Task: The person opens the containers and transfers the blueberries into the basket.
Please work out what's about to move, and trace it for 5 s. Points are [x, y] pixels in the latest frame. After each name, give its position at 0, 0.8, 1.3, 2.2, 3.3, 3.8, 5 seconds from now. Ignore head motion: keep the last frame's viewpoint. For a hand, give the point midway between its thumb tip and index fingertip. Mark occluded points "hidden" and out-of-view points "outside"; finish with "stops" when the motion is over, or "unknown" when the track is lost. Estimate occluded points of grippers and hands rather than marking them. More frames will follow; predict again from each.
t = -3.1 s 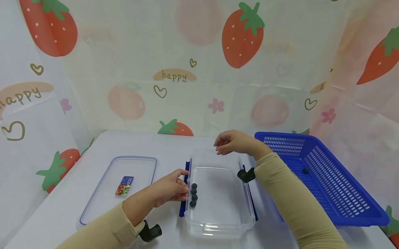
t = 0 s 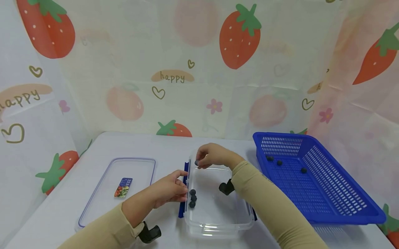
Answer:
blueberry: [197, 163] [243, 135] [268, 141] [272, 161] stops
right hand: [196, 160] [239, 135] [262, 141] [266, 140] [200, 156] [192, 174] [192, 180]

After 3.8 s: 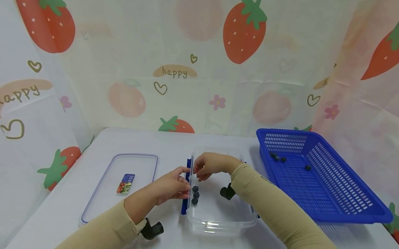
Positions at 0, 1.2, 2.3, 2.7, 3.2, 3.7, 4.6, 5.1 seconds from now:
blueberry: [195, 189] [195, 184] [196, 169] [209, 152] [245, 138] [273, 139] [272, 149] hidden
right hand: [194, 171] [195, 178] [195, 166] [207, 152] [239, 138] [265, 139] [270, 145] [255, 136]

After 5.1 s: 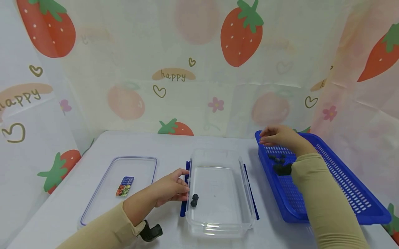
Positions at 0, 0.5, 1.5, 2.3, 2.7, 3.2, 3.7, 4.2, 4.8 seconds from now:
blueberry: [195, 197] [195, 197] [195, 197] [194, 196] [194, 187] [194, 178] [198, 169] [225, 143] [266, 143]
right hand: [254, 138] [216, 151] [195, 183] [195, 189] [193, 184] [192, 175] [197, 167] [221, 144] [258, 139]

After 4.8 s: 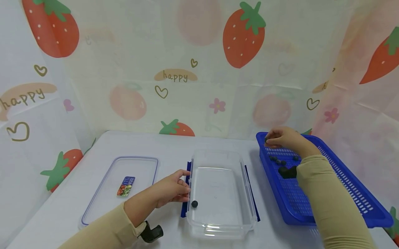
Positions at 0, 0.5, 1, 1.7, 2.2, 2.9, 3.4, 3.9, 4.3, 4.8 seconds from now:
blueberry: [267, 144] [276, 147] [277, 168] stops
blueberry: [195, 204] [195, 204] [195, 204] [195, 204] [195, 204] [195, 204] [195, 204] [195, 202] [195, 194] [195, 184]
right hand: [259, 140] [268, 145] [267, 144] [222, 151] [199, 174] [195, 192] [194, 191] [196, 190] [194, 185] [193, 180]

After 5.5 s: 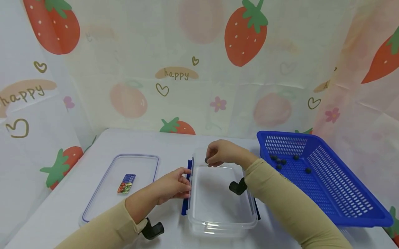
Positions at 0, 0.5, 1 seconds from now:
blueberry: [207, 160] [249, 138] hidden
right hand: [205, 159] [244, 138] unknown

